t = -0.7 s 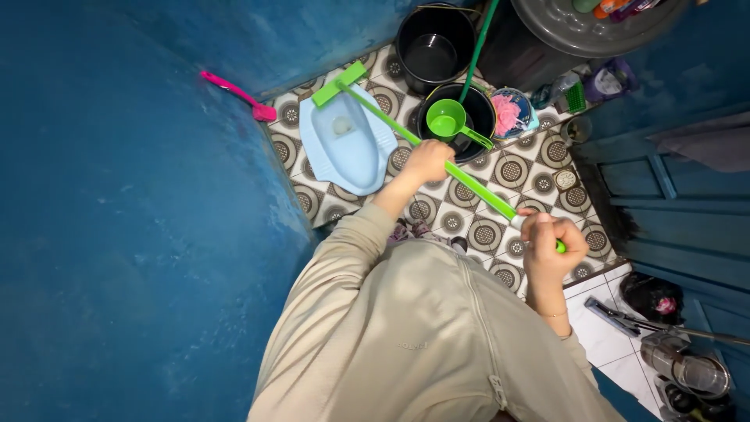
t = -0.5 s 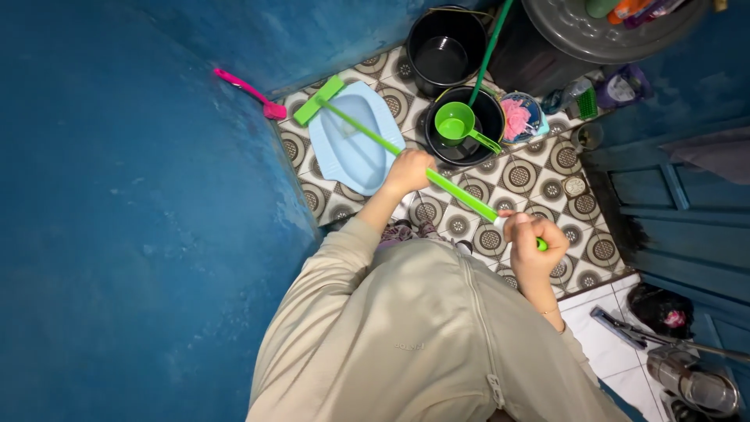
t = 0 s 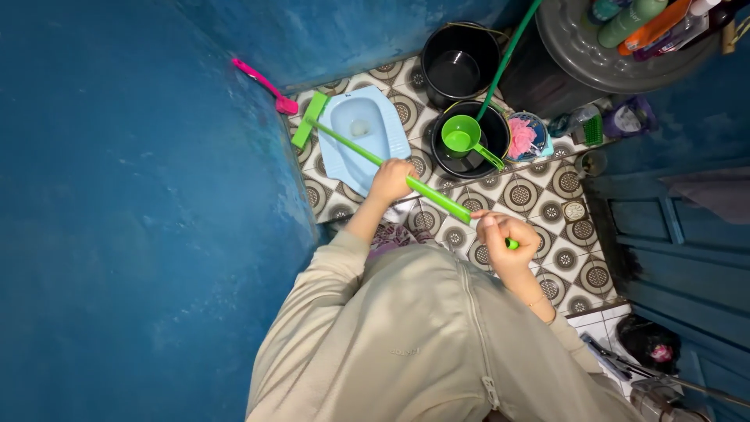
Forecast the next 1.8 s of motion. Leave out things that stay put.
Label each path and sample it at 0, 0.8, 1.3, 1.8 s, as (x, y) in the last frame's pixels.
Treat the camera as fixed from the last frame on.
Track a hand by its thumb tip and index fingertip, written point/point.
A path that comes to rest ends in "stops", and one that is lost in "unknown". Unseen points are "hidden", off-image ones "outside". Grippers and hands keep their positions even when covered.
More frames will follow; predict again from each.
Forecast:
green long-handled scrub brush: (402, 176) (474, 198) (477, 225) (457, 187)
left hand: (416, 178)/(410, 181) (476, 211)/(478, 209) (485, 237)/(488, 234) (459, 195)/(459, 194)
right hand: (486, 214)/(495, 248) (579, 279)/(576, 314) (596, 348)/(617, 364) (541, 268)/(549, 300)

